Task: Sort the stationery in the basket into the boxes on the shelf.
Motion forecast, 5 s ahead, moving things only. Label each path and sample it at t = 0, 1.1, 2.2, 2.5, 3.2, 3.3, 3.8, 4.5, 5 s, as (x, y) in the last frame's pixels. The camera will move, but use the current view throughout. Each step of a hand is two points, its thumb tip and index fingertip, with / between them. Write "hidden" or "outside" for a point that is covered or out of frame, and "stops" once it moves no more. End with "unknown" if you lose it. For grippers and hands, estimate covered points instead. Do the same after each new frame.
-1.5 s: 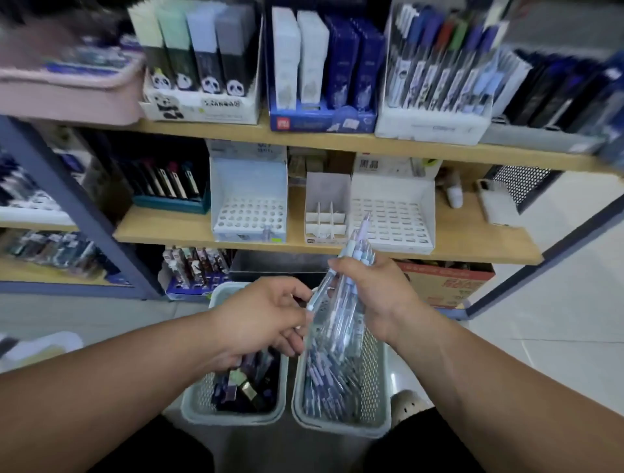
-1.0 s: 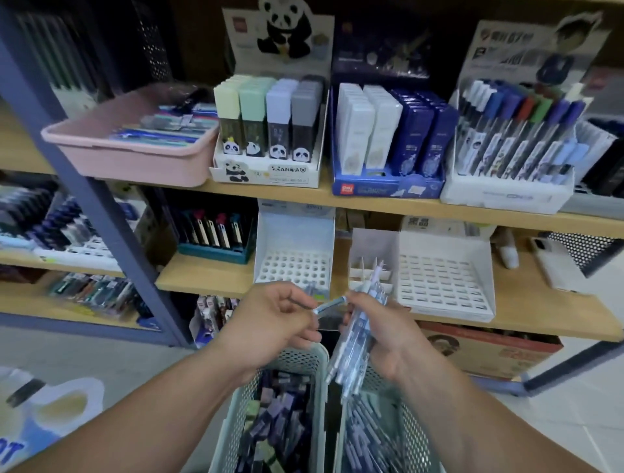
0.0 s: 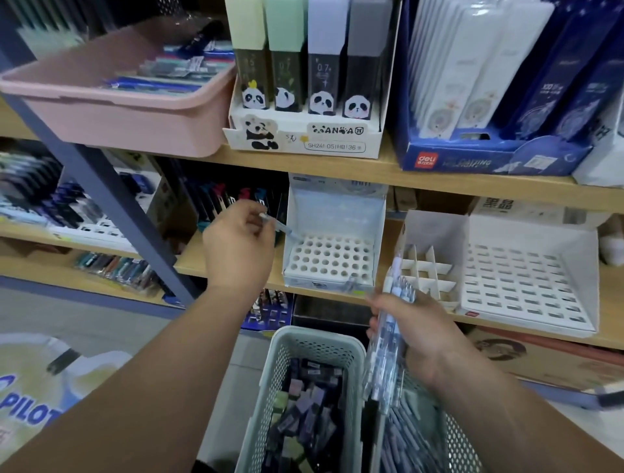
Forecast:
bunch of pastel pens: (387, 332) (386, 328) (385, 331) (388, 330) (389, 319) (392, 315) (414, 315) (416, 317) (406, 320)
light blue pen display box: (333, 239) (333, 239) (325, 251) (325, 249) (340, 243) stops
light blue pen: (280, 226) (295, 217) (292, 220) (292, 222) (300, 224) (301, 224) (301, 224) (301, 224) hidden
white pen: hidden hidden hidden hidden hidden hidden hidden (387, 259) (293, 227)
left hand: (266, 216)/(265, 209) (290, 198)/(288, 201) (290, 206)/(285, 218) (291, 218)/(266, 213) (315, 223)/(295, 222) (357, 281)/(341, 285) (391, 348)/(388, 335) (357, 274)/(359, 272) (292, 211)/(301, 209)
right hand: (364, 296)/(370, 293) (359, 295)/(367, 290) (358, 300)/(366, 293) (363, 298)/(368, 287) (368, 282)/(377, 279) (371, 276)/(381, 276) (399, 268)/(403, 273) (394, 266)/(403, 270) (381, 278)/(391, 278)

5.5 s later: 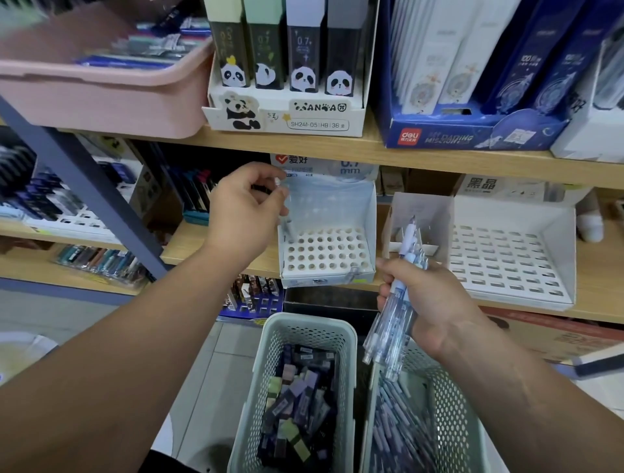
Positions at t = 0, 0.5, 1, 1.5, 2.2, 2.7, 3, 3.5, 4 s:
bunch of pastel pens: (397, 300) (399, 302) (398, 303) (397, 303) (395, 302) (392, 304) (389, 306) (392, 308) (392, 316)
white pen: (285, 210) (291, 208) (294, 208) (293, 208) (299, 212) (295, 210) (297, 210) (303, 202) (304, 203)
left hand: (281, 189)/(284, 181) (294, 193)/(295, 184) (289, 193)/(292, 187) (287, 187)/(291, 184) (293, 198)/(302, 193) (295, 190)/(291, 176) (295, 194)/(297, 174) (306, 204)/(310, 183) (371, 241)/(367, 250)
right hand: (372, 261)/(383, 259) (375, 263)/(386, 263) (373, 266)/(385, 265) (372, 266)/(385, 262) (369, 269)/(381, 263) (367, 270)/(376, 265) (360, 273)/(369, 268) (361, 274)/(370, 263) (361, 288)/(358, 276)

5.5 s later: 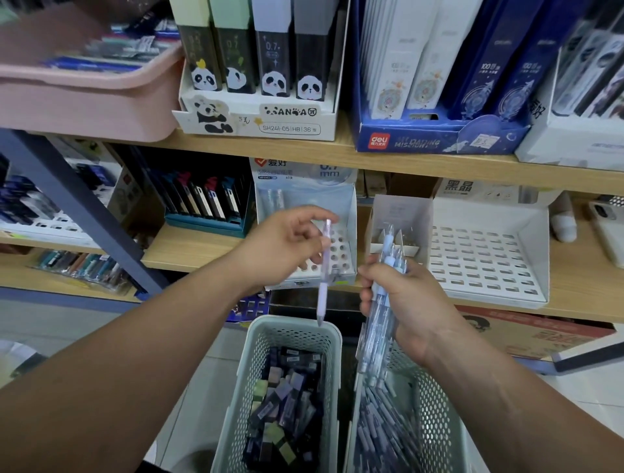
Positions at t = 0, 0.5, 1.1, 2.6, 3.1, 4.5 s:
bunch of pastel pens: (380, 302) (377, 306) (379, 307) (404, 287) (417, 290) (393, 305)
lilac pen: (325, 271) (280, 208) (290, 210) stops
left hand: (325, 241)/(337, 220) (277, 197)/(279, 170) (287, 204)/(284, 180) (379, 261)/(372, 278) (396, 306)/(391, 299) (313, 208)/(315, 206)
right hand: (355, 270)/(363, 263) (353, 269)/(362, 264) (355, 271)/(364, 266) (394, 246)/(403, 240) (417, 225)/(417, 238) (371, 251)/(368, 256)

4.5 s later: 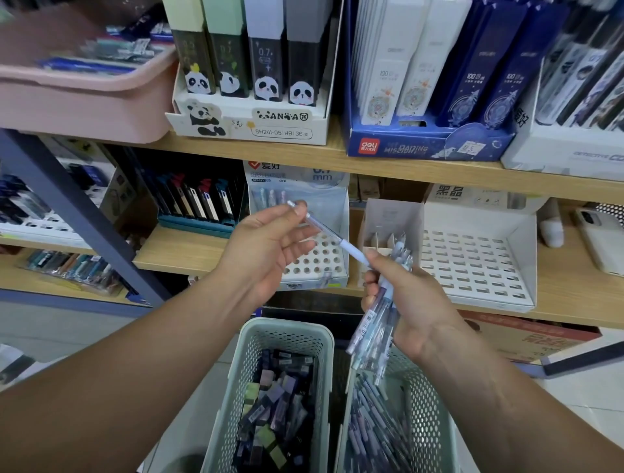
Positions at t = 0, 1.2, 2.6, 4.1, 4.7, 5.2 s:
bunch of pastel pens: (383, 307) (390, 312) (357, 297) (391, 302) (407, 298) (407, 309)
periwinkle pen: (331, 235) (293, 208) (295, 213) stops
lilac pen: hidden hidden (339, 255) (285, 225) (284, 217) (284, 217)
light blue pen: hidden hidden hidden hidden (385, 305) (364, 269)
left hand: (305, 210)/(307, 209) (299, 215)/(292, 185) (296, 254)/(296, 258) (283, 221)/(279, 210) (392, 300)/(373, 303) (342, 278)/(342, 268)
right hand: (362, 254)/(360, 259) (366, 260)/(377, 264) (346, 234)/(355, 245) (367, 262)/(385, 260) (405, 231)/(408, 245) (385, 245)/(396, 253)

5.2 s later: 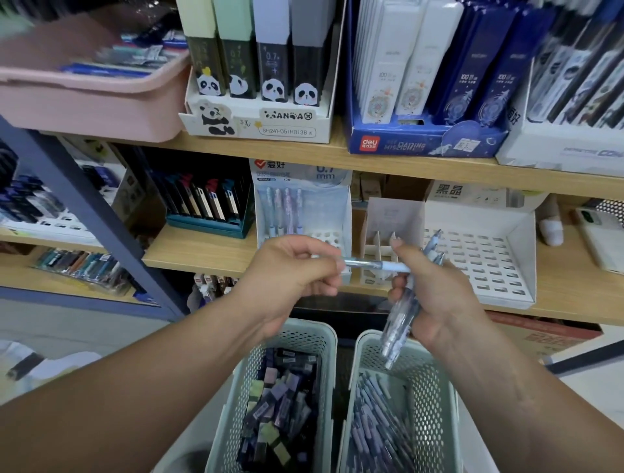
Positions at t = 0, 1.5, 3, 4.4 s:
bunch of pastel pens: (408, 302) (389, 306) (372, 295) (378, 299)
light blue pen: (366, 263) (268, 215) stops
white pen: hidden hidden (324, 244) (279, 216)
left hand: (344, 272)/(344, 261) (269, 208)/(266, 188) (302, 233)/(297, 233) (278, 215)/(274, 190)
right hand: (386, 241)/(397, 249) (370, 244)/(371, 254) (358, 244)/(357, 246) (362, 251)/(363, 254)

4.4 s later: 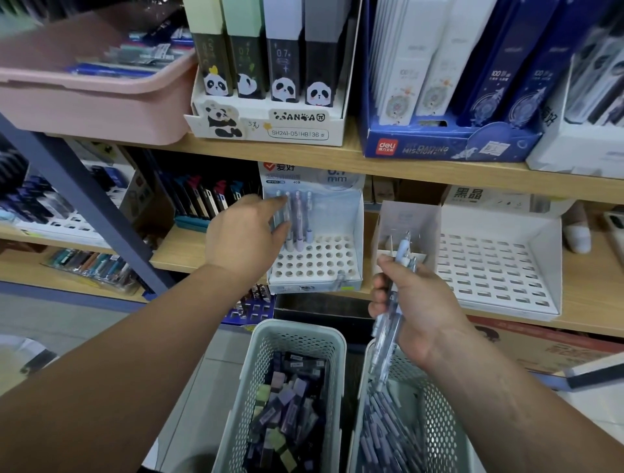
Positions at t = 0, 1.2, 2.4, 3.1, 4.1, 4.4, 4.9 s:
bunch of pastel pens: (391, 310) (399, 304) (391, 309) (385, 310) (380, 298) (382, 305) (395, 317)
white pen: hidden (367, 265) (280, 232) (285, 231) (287, 223) stops
periwinkle pen: hidden hidden hidden hidden (384, 265) (393, 264) (369, 263)
left hand: (288, 219)/(283, 193) (338, 274)/(343, 271) (274, 218)/(279, 204) (280, 226)/(285, 206) (352, 265)/(339, 285) (377, 317)/(367, 303) (334, 274)/(344, 265)
right hand: (375, 259)/(376, 261) (406, 231)/(400, 249) (366, 256)/(370, 264) (371, 258)/(370, 262) (388, 238)/(372, 244) (392, 242)/(374, 249) (398, 244)/(394, 256)

